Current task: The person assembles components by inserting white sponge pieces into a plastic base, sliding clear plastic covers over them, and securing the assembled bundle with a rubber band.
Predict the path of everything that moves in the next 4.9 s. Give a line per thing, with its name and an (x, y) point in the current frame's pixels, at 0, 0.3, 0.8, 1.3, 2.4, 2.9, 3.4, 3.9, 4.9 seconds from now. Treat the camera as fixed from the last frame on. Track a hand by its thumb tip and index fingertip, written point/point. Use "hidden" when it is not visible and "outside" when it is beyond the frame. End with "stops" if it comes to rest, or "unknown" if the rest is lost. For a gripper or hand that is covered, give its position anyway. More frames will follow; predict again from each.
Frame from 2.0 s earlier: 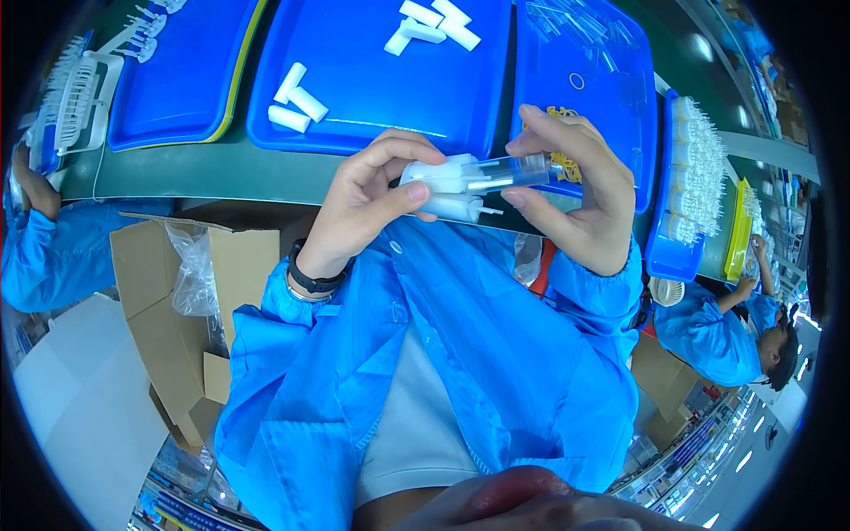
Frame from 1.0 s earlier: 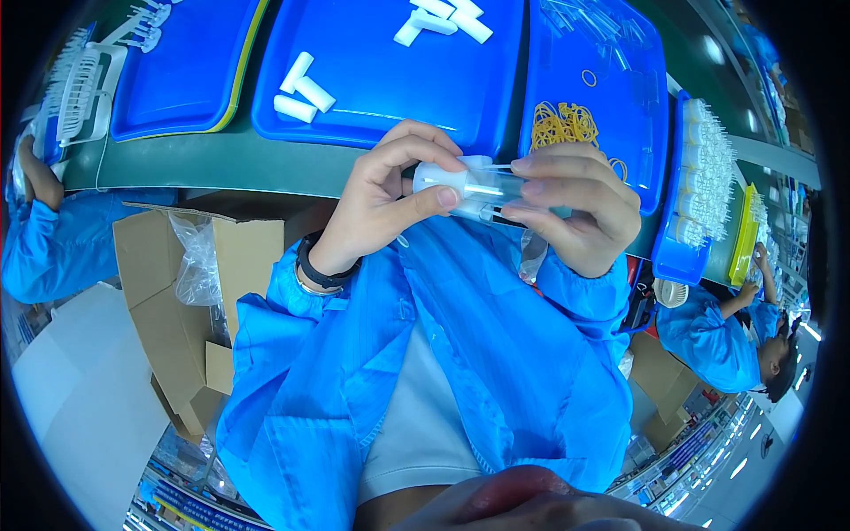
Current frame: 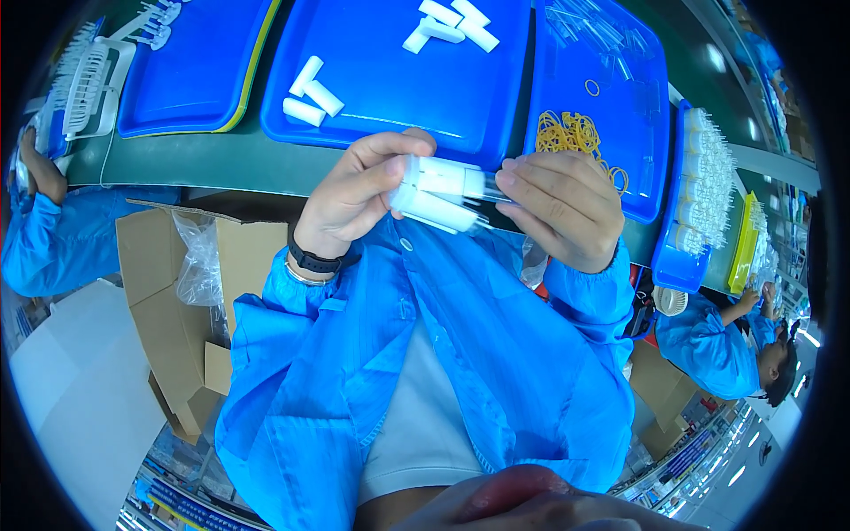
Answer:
white pronged base with sponge pieces: (436, 192) (450, 202) (465, 193) (469, 195) (469, 198) (470, 195) (463, 189) (458, 193) (447, 200)
clear plastic cover: (483, 185) (465, 183) hidden hidden hidden hidden hidden hidden hidden
clear plastic cover: hidden hidden hidden hidden (518, 197) (528, 201) (519, 193) (510, 197) (501, 189)
left hand: (395, 161)/(427, 141) (411, 157)/(450, 154) (443, 206)/(453, 162) (452, 216)/(462, 161) (471, 213)/(479, 174) (471, 213)/(479, 177) (468, 195)/(472, 177) (469, 190)/(463, 177) (399, 157)/(455, 146)
right hand: (506, 205)/(504, 178) (483, 213)/(483, 176) (649, 179)/(664, 173) (639, 160)/(650, 148) (502, 225)/(538, 171) (523, 227)/(551, 181) (526, 220)/(549, 180) (510, 228)/(532, 187) (512, 214)/(515, 177)

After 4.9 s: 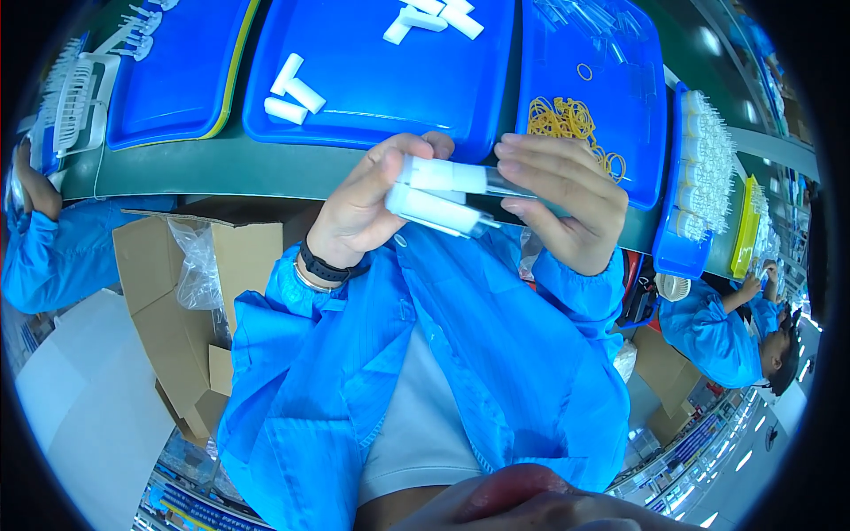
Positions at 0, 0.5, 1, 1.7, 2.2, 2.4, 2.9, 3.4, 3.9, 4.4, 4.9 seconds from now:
white pronged base with sponge pieces: (436, 194) (473, 202) (480, 187) (470, 187) (471, 195) (468, 191) (472, 180) (474, 185) (468, 181) (469, 182) (465, 193)
clear plastic cover: hidden hidden hidden hidden (586, 40) (595, 40) (576, 164) (529, 172) (524, 177) (526, 183) (519, 196)
left hand: (383, 152)/(442, 137) (416, 170)/(459, 164) (443, 208)/(450, 176) (433, 196)/(442, 174) (433, 206)/(441, 177) (433, 206)/(446, 171) (444, 202)/(464, 153) (469, 201)/(470, 160) (471, 198)/(475, 162) (469, 186)/(476, 159) (472, 193)/(473, 170)
right hand: (504, 206)/(505, 168) (555, 170)/(521, 131) (598, 25)/outside outside (573, 55)/(571, 36) (581, 43)/(584, 34) (564, 183)/(563, 154) (510, 196)/(527, 131) (518, 210)/(535, 147) (532, 215)/(543, 168) (518, 222)/(542, 187)

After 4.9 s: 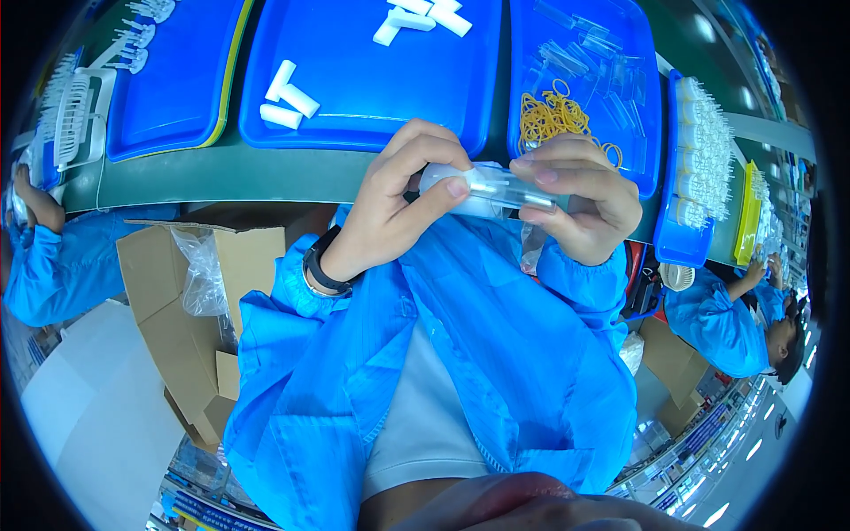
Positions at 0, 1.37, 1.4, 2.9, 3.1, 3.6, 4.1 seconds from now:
white pronged base with sponge pieces: (458, 190) (462, 206) (469, 208) (465, 185) stops
clear plastic cover: (511, 190) (479, 190) (483, 193) hidden hidden hidden hidden
clear plastic cover: hidden hidden hidden (562, 174) (535, 185) (503, 188) (514, 184)
left hand: (465, 189)/(465, 167) (411, 179)/(468, 164) (417, 186)/(471, 165) (454, 201)/(470, 153) (457, 205)/(474, 159) (473, 213)/(474, 172) (466, 206)/(467, 171)
right hand: (512, 216)/(534, 179) (503, 211)/(499, 182) (511, 212)/(502, 184) (570, 197)/(571, 166) (560, 204)/(558, 174) (503, 209)/(507, 129) (528, 205)/(529, 169)

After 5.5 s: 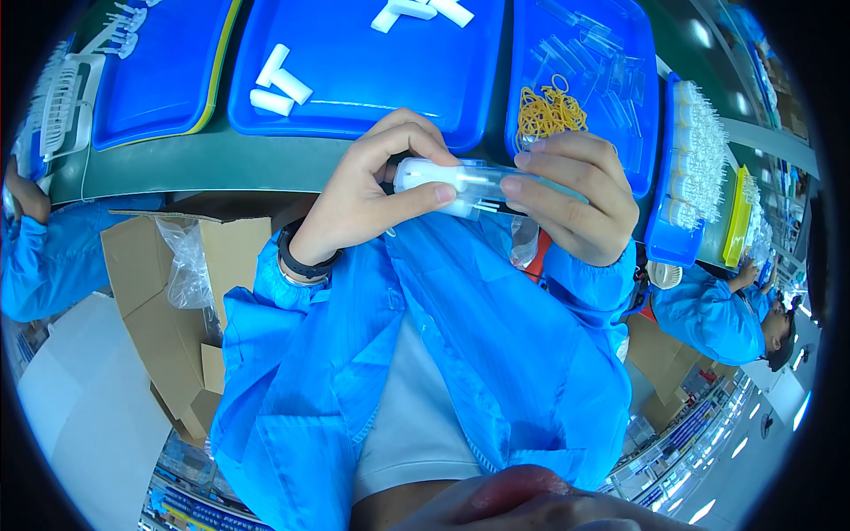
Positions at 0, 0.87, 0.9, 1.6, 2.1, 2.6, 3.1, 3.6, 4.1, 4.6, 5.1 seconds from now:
white pronged base with sponge pieces: (440, 186) (440, 177) (443, 175) (458, 189) (442, 173) (440, 154) (426, 153) (453, 184) (406, 151) (447, 174) (468, 167)
clear plastic cover: (498, 185) (496, 182) (502, 178) (471, 170) hidden hidden hidden hidden hidden hidden hidden
yellow rubber band: hidden hidden hidden hidden hidden (590, 119) (612, 121) (428, 190) (476, 174) (463, 175) (464, 182)
left hand: (450, 195)/(452, 169) (430, 178)/(446, 140) (416, 165)/(440, 128) (396, 149)/(459, 145) (396, 162)/(418, 152) (412, 167)/(441, 113) (458, 194)/(467, 128) (473, 210)/(458, 86) (447, 216)/(457, 93) (453, 184)/(445, 64) (456, 226)/(467, 95)
right hand: (515, 205)/(510, 179) (524, 202)/(521, 182) (527, 197)/(527, 175) (494, 195)/(492, 159) (564, 121)/(576, 114) (581, 115)/(590, 116) (629, 132)/(616, 111) (474, 215)/(463, 171) (583, 204)/(569, 167) (455, 213)/(446, 142) (447, 224)/(474, 108)

